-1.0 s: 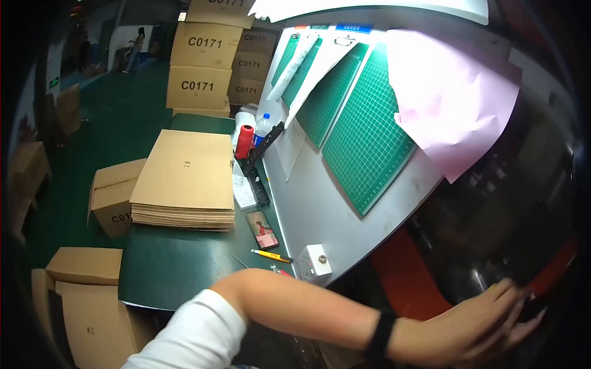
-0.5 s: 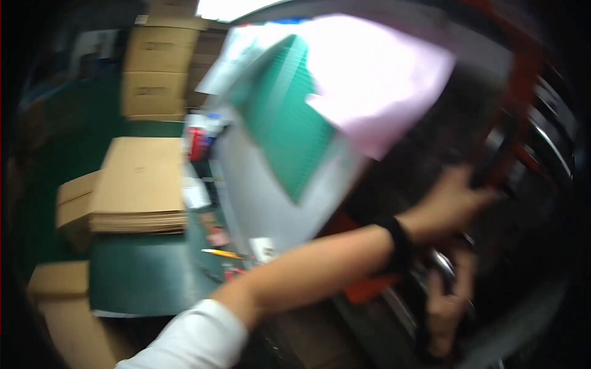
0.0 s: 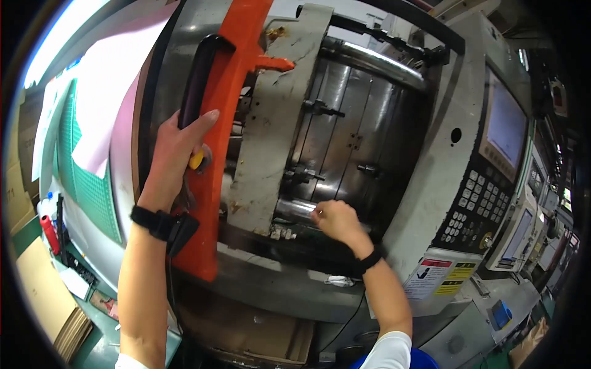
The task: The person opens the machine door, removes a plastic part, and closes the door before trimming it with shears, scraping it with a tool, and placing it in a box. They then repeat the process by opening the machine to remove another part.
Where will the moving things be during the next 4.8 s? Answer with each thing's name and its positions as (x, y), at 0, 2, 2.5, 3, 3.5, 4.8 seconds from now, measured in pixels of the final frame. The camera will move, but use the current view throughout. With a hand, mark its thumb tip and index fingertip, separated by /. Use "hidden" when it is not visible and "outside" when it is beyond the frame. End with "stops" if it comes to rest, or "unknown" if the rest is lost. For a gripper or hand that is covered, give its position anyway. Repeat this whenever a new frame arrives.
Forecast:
orange machine door with window and black handle: (196, 115) (181, 116) (181, 113) (178, 111) (178, 111) (188, 100)
right hand: (313, 213)/(318, 216) outside (263, 346)/(257, 343) (249, 335)/(244, 329) (254, 325)/(252, 320) (340, 185)/(342, 186)

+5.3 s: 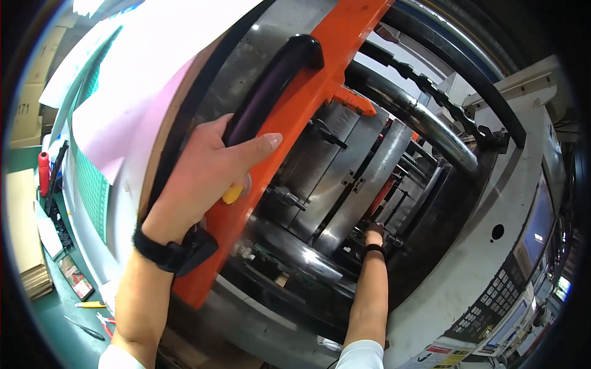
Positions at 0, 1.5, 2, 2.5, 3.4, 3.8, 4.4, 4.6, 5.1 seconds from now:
orange machine door with window and black handle: (235, 106) hidden (203, 146) (255, 113) (255, 98) (249, 110) (338, 163) (357, 167) (358, 188)
long black perforated plastic part: hidden hidden hidden hidden (342, 157) (326, 187) hidden hidden hidden
small yellow utility knife: (233, 193) hidden (242, 189) (242, 200) (245, 206) (246, 195) hidden hidden hidden
right hand: (371, 226)/(374, 227) (437, 296)/(429, 303) (377, 362)/(383, 343) (314, 167)/(322, 172) (324, 161)/(324, 167) (335, 173)/(318, 183) outside/(473, 359) unknown

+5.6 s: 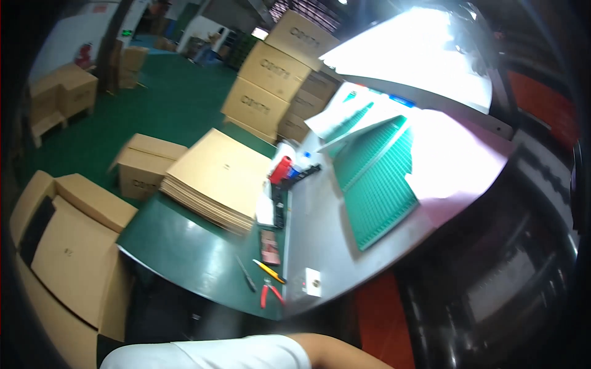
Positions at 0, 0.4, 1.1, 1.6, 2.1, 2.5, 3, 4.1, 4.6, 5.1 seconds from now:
long black perforated plastic part: hidden (243, 295) (194, 302) (181, 293) (179, 295) (182, 292) (184, 293) (200, 285) stops
red-handled shears: (270, 292) (270, 292) (270, 292) (270, 292) (270, 292) (270, 292) (270, 292) (272, 290) (282, 301) (216, 324)
small yellow utility knife: hidden (215, 314) (200, 297) (184, 273) (185, 274) (187, 275) (191, 277) (200, 329) (200, 328) hidden
right hand: outside/(355, 361) (218, 332)/(244, 324) (183, 338)/(208, 326) (207, 321)/(187, 321) (188, 327)/(182, 328) (191, 327)/(184, 327) (189, 331)/(183, 330) (267, 303)/(287, 291) (276, 308)/(283, 302) (221, 338)/(219, 315)

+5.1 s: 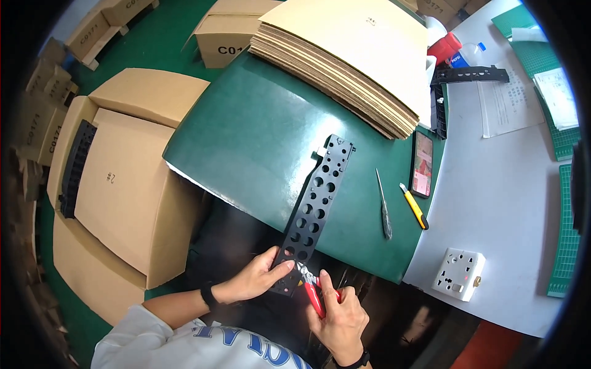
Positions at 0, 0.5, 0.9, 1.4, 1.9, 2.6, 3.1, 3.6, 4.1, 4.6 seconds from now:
long black perforated plastic part: (314, 210) (315, 211) (314, 211) (313, 211) (311, 205) (269, 193) (267, 194) (274, 198) (305, 191) (320, 191)
red-handled shears: (314, 289) (312, 288) (310, 287) (308, 283) (416, 250) (403, 230) (405, 235) stops
thin dark-handled scraper tool: (384, 208) (384, 208) (384, 208) (384, 208) (384, 208) (384, 208) (381, 203) (378, 238) (306, 286) (303, 281)
small yellow utility knife: hidden hidden hidden hidden (301, 270) (242, 271) (238, 273) (247, 274) (281, 261) (290, 257)
left hand: (292, 263)/(292, 263) (293, 264)/(293, 265) (292, 264)/(292, 265) (292, 264)/(290, 265) (289, 244)/(297, 249) (240, 228)/(248, 260) (240, 227)/(241, 263) (247, 229)/(259, 259) (279, 212)/(292, 238) (292, 208)/(304, 218)

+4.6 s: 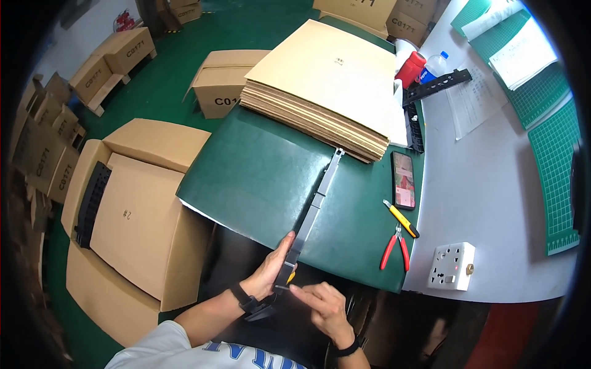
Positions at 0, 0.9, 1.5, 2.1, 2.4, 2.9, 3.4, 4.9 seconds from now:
long black perforated plastic part: (311, 217) (311, 216) (312, 219) (312, 225) (309, 233) (302, 240) (296, 256) (334, 218)
thin dark-handled scraper tool: (303, 293) (307, 280) (328, 241) (292, 289) (333, 239) (335, 233) (356, 219) (390, 297)
small yellow utility knife: (291, 277) (290, 275) (287, 277) (282, 279) (277, 288) (269, 292) (256, 306) (266, 252)
left hand: (288, 233)/(301, 242) (292, 234)/(301, 245) (291, 233)/(299, 251) (289, 237)/(297, 262) (286, 245)/(292, 274) (279, 251)/(282, 283) (267, 269)/(266, 302) (252, 235)/(262, 243)
right hand: (315, 301)/(294, 287) (319, 290)/(299, 274) (337, 255)/(323, 234) (311, 297)/(289, 282) (341, 255)/(330, 233) (346, 248)/(334, 230) (363, 237)/(353, 212) (407, 271)/(393, 276)

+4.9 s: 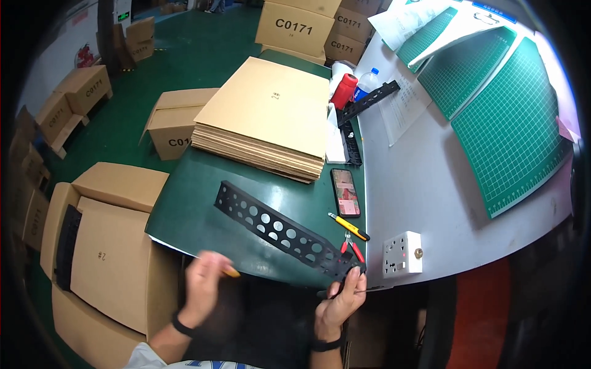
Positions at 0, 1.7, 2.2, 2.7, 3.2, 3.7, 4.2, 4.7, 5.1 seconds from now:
long black perforated plastic part: (284, 234) (278, 242) (281, 243) (282, 244) (283, 243) (284, 241) (282, 254) (266, 291) (266, 283)
thin dark-handled scraper tool: (349, 292) (288, 305) (284, 312) (279, 312) (286, 297) (292, 269) (288, 274) (312, 245) (282, 283)
small yellow utility knife: (230, 271) (270, 304) (271, 299) (271, 299) (269, 301) (265, 300) (257, 308) (231, 340) (232, 332)
left hand: (216, 257)/(226, 264) (260, 267)/(271, 289) (263, 264)/(272, 276) (263, 264)/(271, 276) (263, 263)/(270, 281) (263, 262)/(269, 282) (259, 271)/(260, 298) (236, 307)/(238, 331) (238, 298)/(239, 319)
right hand: (360, 268)/(349, 275) (296, 318)/(288, 301) (297, 323)/(281, 308) (292, 320)/(275, 306) (298, 305)/(282, 292) (303, 280)/(289, 264) (298, 284)/(283, 268) (319, 265)/(305, 243) (294, 296)/(278, 277)

